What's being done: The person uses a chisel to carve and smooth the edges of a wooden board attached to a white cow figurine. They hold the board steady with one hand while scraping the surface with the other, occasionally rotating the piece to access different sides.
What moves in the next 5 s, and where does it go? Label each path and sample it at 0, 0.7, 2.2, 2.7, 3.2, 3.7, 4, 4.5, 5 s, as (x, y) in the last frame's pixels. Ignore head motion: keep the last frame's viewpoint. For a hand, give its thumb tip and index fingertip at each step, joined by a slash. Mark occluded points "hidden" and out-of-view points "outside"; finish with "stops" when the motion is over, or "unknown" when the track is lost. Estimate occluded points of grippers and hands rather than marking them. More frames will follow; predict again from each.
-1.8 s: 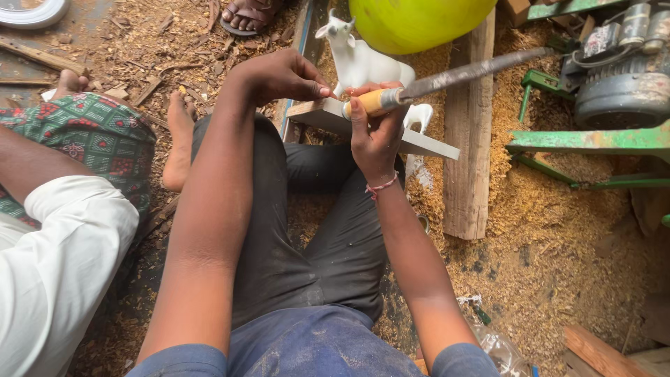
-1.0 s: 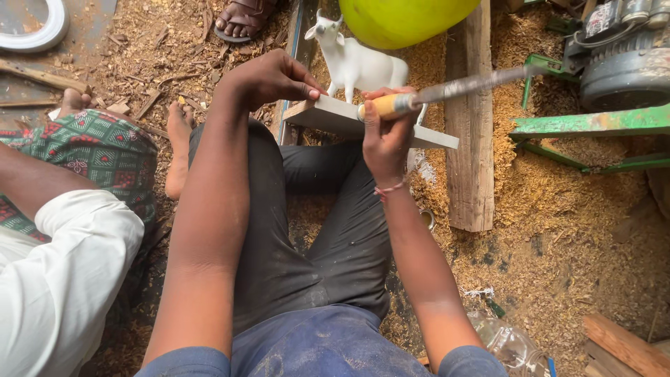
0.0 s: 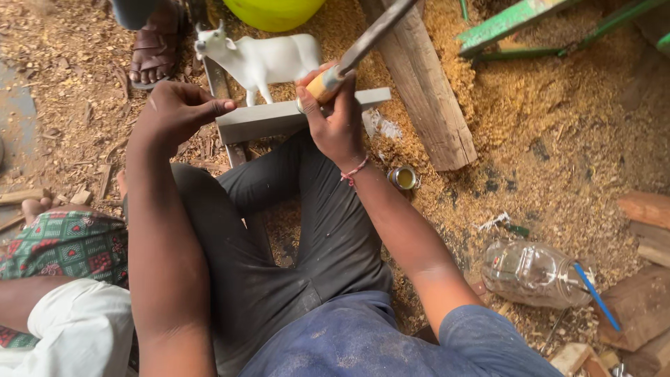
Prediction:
metal file with wooden handle: (351, 59) (407, 68) (450, 49) (463, 51) (439, 58) (438, 52) (451, 55) (462, 53) (438, 47)
right hand: (302, 92)/(319, 75) (351, 87)/(372, 72) (403, 68)/(428, 50) (409, 69)/(437, 50) (388, 78)/(411, 62) (386, 72)/(409, 58) (394, 74)/(421, 58) (401, 73)/(433, 52) (387, 72)/(413, 52)

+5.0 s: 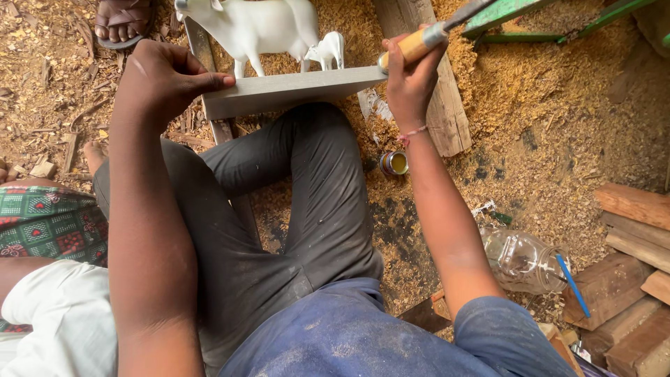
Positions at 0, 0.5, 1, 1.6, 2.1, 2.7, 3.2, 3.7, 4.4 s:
metal file with wooden handle: (454, 21) (474, 18) (470, 32) (466, 30) (472, 33) (431, 31) (362, 25) (329, 20) (267, 24)
white cow and calf figurine on board: (286, 65) (287, 65) (289, 67) (286, 65) (288, 65) (288, 67) (288, 65) (273, 69) (268, 81)
left hand: (229, 81)/(206, 86) (231, 79)/(206, 83) (228, 80)/(207, 83) (227, 78)/(203, 82) (228, 78)/(205, 81) (227, 75)/(202, 81) (230, 76)/(204, 82) (229, 79)/(203, 83) (204, 71)/(205, 87)
right hand: (397, 45)/(426, 24) (414, 44)/(453, 22) (399, 54)/(426, 35) (402, 53)/(431, 34) (403, 52)/(432, 32) (360, 57)/(389, 37) (307, 62)/(330, 37) (267, 67)/(289, 36) (198, 88)/(211, 54)

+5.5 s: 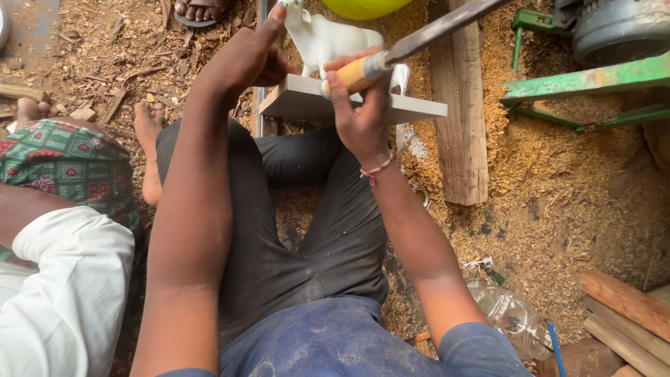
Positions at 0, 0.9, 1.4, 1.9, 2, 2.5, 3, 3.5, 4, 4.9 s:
metal file with wooden handle: (410, 45) (526, 57) (602, 70) (593, 82) (593, 84) (591, 89) (592, 89) (621, 83) (569, 69) (441, 36)
white cow and calf figurine on board: (340, 78) (351, 78) (357, 79) (360, 80) (360, 79) (359, 80) (358, 79) (358, 76) (361, 67) (345, 83)
left hand: (277, 15)/(288, 75) (315, 89)/(284, 82) (310, 85)/(281, 79) (312, 85)/(281, 78) (311, 85)/(282, 78) (310, 85)/(279, 76) (308, 84)/(278, 77) (308, 83)/(277, 77) (313, 78)/(281, 72) (302, 84)/(299, 85)
right hand: (332, 77)/(354, 58) (387, 79)/(406, 68) (418, 86)/(437, 76) (447, 90)/(466, 81) (444, 90)/(462, 82) (461, 91)/(476, 84) (470, 91)/(485, 85) (446, 88)/(462, 77) (400, 76)/(408, 70) (317, 77)/(327, 71)

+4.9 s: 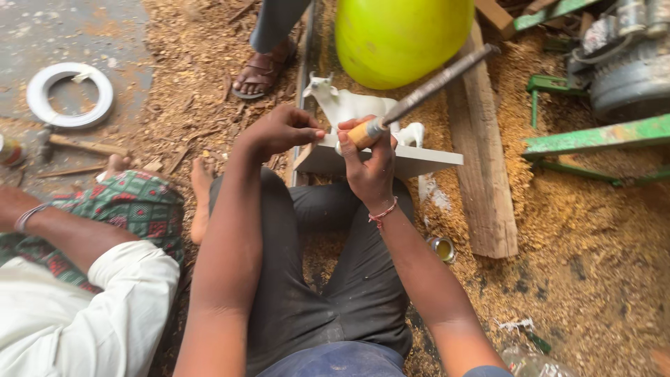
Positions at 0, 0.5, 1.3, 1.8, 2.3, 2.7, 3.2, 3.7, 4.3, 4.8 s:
metal file with wooden handle: (403, 108) (488, 159) (491, 165) (469, 148) stops
white cow and calf figurine on board: (368, 138) (367, 143) (392, 132) (384, 136) (381, 136) (380, 142) (381, 136) (376, 134) (373, 148) (366, 142)
left hand: (331, 139)/(329, 140) (335, 152)/(316, 131) (323, 146)/(319, 124) (319, 147)/(314, 131) (341, 144)/(306, 132) (339, 146)/(312, 139) (328, 140)/(318, 134) (331, 141)/(325, 134) (321, 163)/(321, 137) (325, 166)/(326, 148)
right hand: (342, 133)/(350, 128) (432, 153)/(444, 147) (470, 203)/(480, 194) (467, 156)/(462, 150) (458, 151)/(449, 146) (492, 135)/(490, 123) (421, 123)/(450, 89) (375, 112)/(410, 76) (301, 105)/(331, 58) (312, 144)/(343, 77)

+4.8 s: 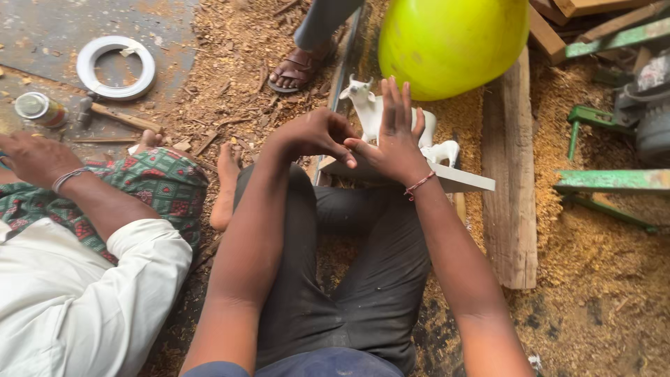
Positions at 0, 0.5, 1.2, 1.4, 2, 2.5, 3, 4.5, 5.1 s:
white cow and calf figurine on board: (400, 152) (405, 152) (416, 149) (418, 150) (417, 151) (416, 149) (421, 150) (400, 148) (459, 170)
left hand: (355, 170)/(359, 153) (367, 152)/(355, 140) (364, 146)/(357, 136) (358, 145)/(352, 136) (360, 148)/(352, 139) (363, 150)/(353, 141) (361, 150)/(354, 140) (345, 182)/(357, 164) (330, 98)/(334, 116)
right hand: (345, 147)/(386, 84) (368, 159)/(411, 99) (429, 173)/(485, 127) (446, 178)/(510, 138) (481, 187)/(536, 157) (489, 175)/(535, 158) (524, 166)/(566, 153) (395, 138)/(386, 85) (457, 122)/(511, 63)

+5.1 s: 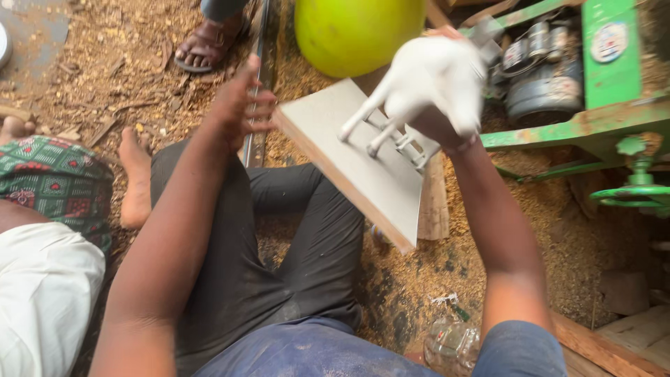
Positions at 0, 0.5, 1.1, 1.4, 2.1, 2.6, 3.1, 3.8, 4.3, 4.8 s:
white cow and calf figurine on board: (389, 134) (447, 152) (352, 204) (330, 199) (338, 158) (348, 136) (343, 134) (365, 166) (416, 174) (408, 179)
left hand: (257, 64)/(261, 87) (317, 108)/(358, 128) (300, 178)/(351, 183) (286, 187)/(335, 190) (295, 137)/(333, 148) (317, 117)/(353, 128) (319, 114)/(355, 127) (335, 119)/(378, 139) (334, 114)/(313, 99) (324, 112)/(314, 86)
right hand: (384, 90)/(430, 29) (564, 228)/(608, 131) (433, 225)/(467, 160) (425, 230)/(428, 175) (390, 178)/(425, 53) (376, 122)/(396, 36) (369, 128)/(391, 43) (398, 184)/(489, 167) (386, 158)/(486, 150) (351, 154)/(437, 146)

